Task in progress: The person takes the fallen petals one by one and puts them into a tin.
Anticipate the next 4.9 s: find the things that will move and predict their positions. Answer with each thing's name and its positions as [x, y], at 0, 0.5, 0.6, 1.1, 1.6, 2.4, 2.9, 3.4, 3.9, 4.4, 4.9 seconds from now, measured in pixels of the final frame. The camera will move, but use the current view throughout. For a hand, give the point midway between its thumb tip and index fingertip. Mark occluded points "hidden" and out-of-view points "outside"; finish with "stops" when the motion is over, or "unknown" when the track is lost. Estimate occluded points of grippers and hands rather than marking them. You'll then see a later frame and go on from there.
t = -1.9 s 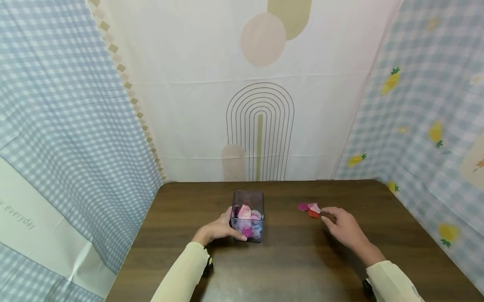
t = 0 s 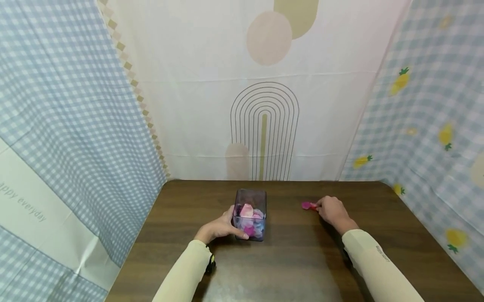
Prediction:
pale pink petal cluster: [316, 205] [321, 204] [321, 205] [323, 208] [322, 212] [307, 200] [296, 193] [281, 182] [258, 179] [253, 186] [254, 197]
red petal: [315, 209] [317, 211] [317, 212] [318, 215] [311, 227] stops
magenta petal: [306, 206] [314, 205] [314, 206] [312, 212] [312, 216] stops
right hand: [318, 208] [321, 206] [321, 207] [321, 210] [323, 212] [307, 200] [297, 189] [280, 181] [260, 174] [255, 181] [254, 195]

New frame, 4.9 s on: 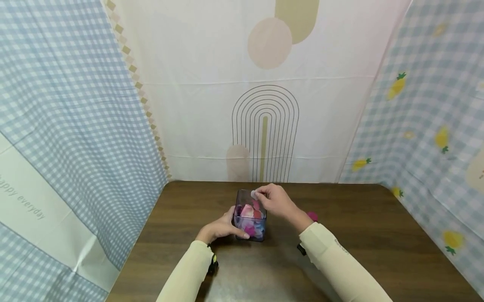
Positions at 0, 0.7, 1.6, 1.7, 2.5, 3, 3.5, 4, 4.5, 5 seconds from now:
pale pink petal cluster: [255, 198] [254, 210] stops
right hand: [255, 195] [253, 205] [252, 206] [253, 207] [271, 198] [319, 204] [315, 206] [310, 230] [313, 232] [318, 232]

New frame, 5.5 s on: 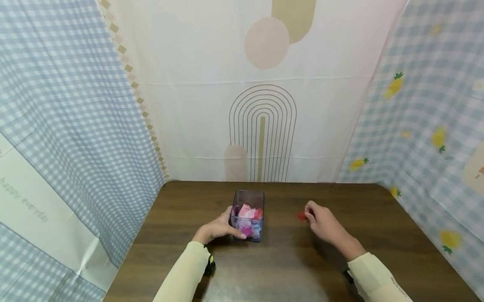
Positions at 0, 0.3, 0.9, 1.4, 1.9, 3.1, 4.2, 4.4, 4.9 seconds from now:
red petal: [302, 216] [286, 207] [277, 204] [257, 198] [249, 204] [245, 215] stops
right hand: [307, 215] [292, 206] [282, 202] [264, 198] [255, 204] [252, 206] [254, 201] [264, 201] [305, 208]

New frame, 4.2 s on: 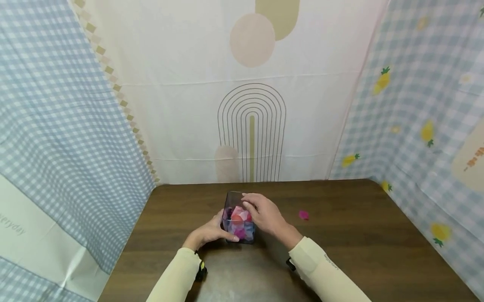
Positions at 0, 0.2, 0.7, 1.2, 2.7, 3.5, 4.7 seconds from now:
magenta petal: [303, 215] [303, 215] [303, 215] [303, 215] hidden hidden [272, 202]
right hand: [245, 203] [254, 203] [296, 208] [304, 209] [305, 215] [305, 214] [275, 204]

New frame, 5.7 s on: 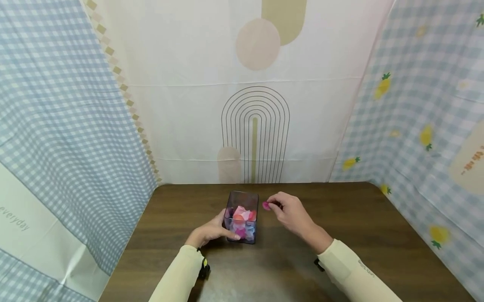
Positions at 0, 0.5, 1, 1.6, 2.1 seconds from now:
magenta petal: [266, 206] [250, 205] [244, 216] [242, 220] [239, 225]
right hand: [269, 205] [252, 203] [245, 208] [245, 207] unknown

